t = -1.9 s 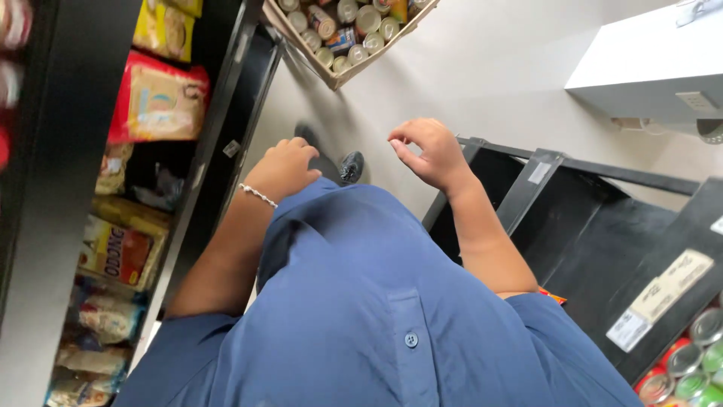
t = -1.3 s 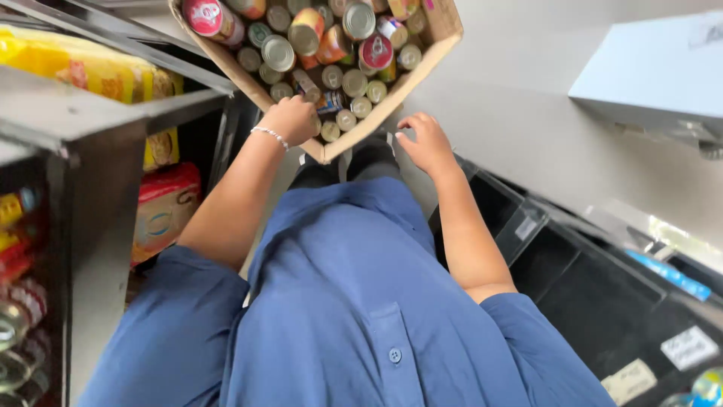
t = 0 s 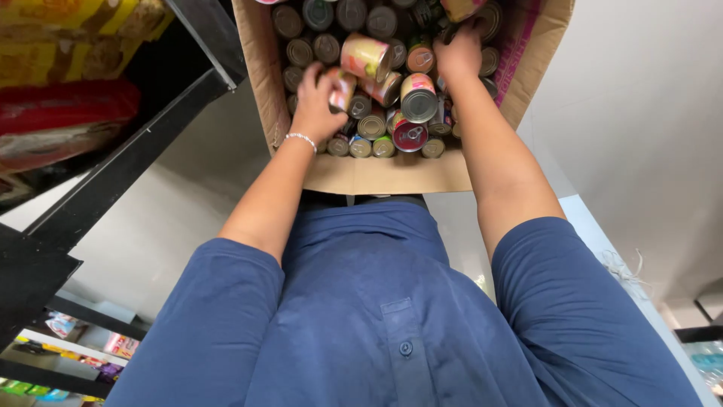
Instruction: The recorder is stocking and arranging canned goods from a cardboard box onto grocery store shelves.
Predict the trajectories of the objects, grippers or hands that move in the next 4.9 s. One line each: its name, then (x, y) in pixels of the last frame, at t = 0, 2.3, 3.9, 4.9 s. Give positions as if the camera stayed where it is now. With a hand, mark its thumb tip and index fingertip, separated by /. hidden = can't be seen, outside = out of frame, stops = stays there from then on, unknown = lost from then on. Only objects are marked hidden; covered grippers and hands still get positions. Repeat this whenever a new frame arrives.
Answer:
can with red pull-tab lid: (408, 132) hidden hidden (459, 91)
right hand: (437, 38)/(467, 12) (432, 108)/(432, 109) (436, 122)/(441, 126) (449, 126)/(450, 126)

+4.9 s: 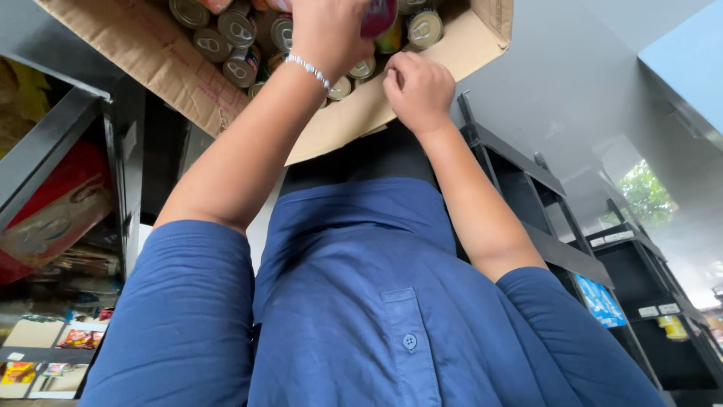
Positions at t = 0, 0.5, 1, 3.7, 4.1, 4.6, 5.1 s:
green and yellow Young's Town sardine can: hidden hidden hidden hidden (223, 195) outside outside
green Young's Town sardine can: hidden hidden hidden outside (342, 252) outside outside
can with red pull-tab lid: (378, 15) (319, 83) (279, 108) hidden hidden outside hidden
orange and pink fruit can: hidden (285, 24) (226, 62) (191, 100) stops
left hand: (364, 43)/(361, 8) (316, 109)/(317, 63) (292, 134)/(271, 88) outside (252, 208)/(288, 159) outside outside

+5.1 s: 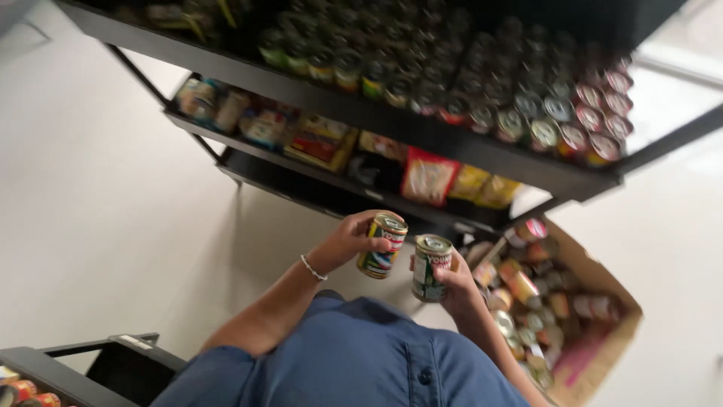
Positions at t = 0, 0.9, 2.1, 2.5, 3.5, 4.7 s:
green and yellow Young's Town sardine can: (382, 244) outside outside stops
green Young's Town sardine can: (432, 268) (252, 45) outside outside outside outside
left hand: (387, 246)/(398, 222) outside (254, 4)/outside outside (273, 12)/outside (226, 2)/outside
right hand: (440, 273)/(424, 242) (257, 69)/(274, 37) (226, 43)/(220, 28) (230, 47)/(223, 41) (230, 48)/(225, 46) (228, 51)/(225, 50)

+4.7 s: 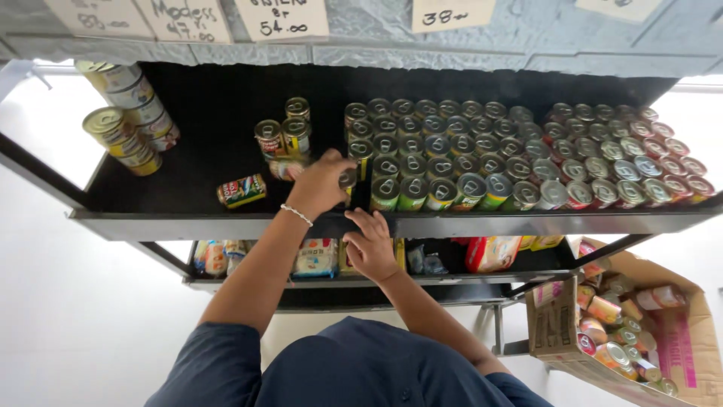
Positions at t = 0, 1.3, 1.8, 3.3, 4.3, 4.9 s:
green and yellow sardine can: (287, 170) (322, 192) (349, 195) (357, 199) stops
green and yellow sardine can: (270, 138) (270, 138) (270, 138) (264, 157) (322, 142) (322, 142)
green and yellow sardine can: (296, 136) (296, 136) (296, 136) (296, 136) (297, 140) (331, 187)
left hand: (343, 194)/(353, 164) (315, 202)/(325, 179) (333, 195)/(337, 175) (275, 167)/(259, 134) (304, 160)/(294, 136) (339, 200)/(321, 186)

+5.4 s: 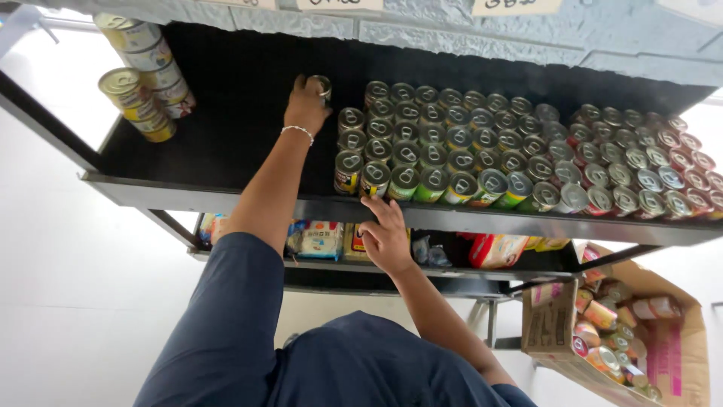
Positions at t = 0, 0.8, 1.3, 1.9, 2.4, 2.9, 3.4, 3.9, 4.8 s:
green sardine can with red logo: (351, 142) (351, 142) (351, 142) (351, 142) (351, 142) (351, 142) (358, 107) hidden hidden
green and yellow sardine can: (351, 120) (351, 120) (351, 120) (351, 120) (351, 120) (351, 120) (356, 87) hidden hidden
green and yellow sardine can: (348, 171) (348, 171) (351, 171) (353, 148) (353, 148) (353, 148) (357, 124) hidden hidden
green and yellow sardine can: (320, 89) (315, 182) (308, 178) (335, 182) (351, 173) (356, 161) (351, 152) hidden hidden
left hand: (329, 110)/(313, 79) (328, 199)/(324, 174) (321, 191)/(310, 162) (345, 199)/(337, 173) (351, 196)/(336, 151) (344, 176)/(350, 137) (339, 89)/(358, 101) (461, 355)/(469, 355) outside
right hand: (368, 230)/(365, 232) (345, 229)/(346, 205) (309, 209)/(341, 190) (335, 231)/(345, 219) (344, 246)/(347, 241) (354, 253)/(355, 248) (368, 256)/(368, 253) (461, 370)/(458, 363) outside

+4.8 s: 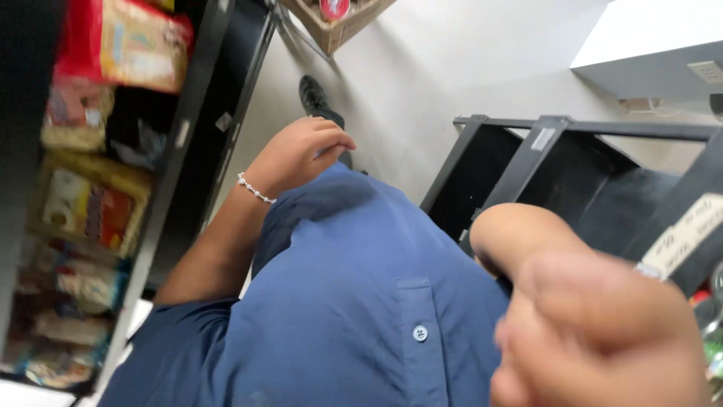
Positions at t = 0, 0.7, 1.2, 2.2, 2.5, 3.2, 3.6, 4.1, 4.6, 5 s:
green and yellow Fresca tuna can: hidden hidden hidden outside (376, 50) (280, 297) (223, 352) outside outside outside
green 555 sardine can: hidden hidden hidden (410, 16) outside (297, 212) (234, 266) outside outside outside
left hand: (342, 151)/(350, 149) (392, 45)/(390, 41) (369, 21)/(378, 2) outside (354, 29)/(363, 16) (265, 318)/(224, 276) (207, 378)/(167, 341) outside outside outside
right hand: outside/(446, 396) (448, 39)/(455, 53) (388, 48)/(390, 26) (405, 26)/(412, 3) outside (260, 159)/(262, 233) (178, 252)/(212, 293) outside outside outside

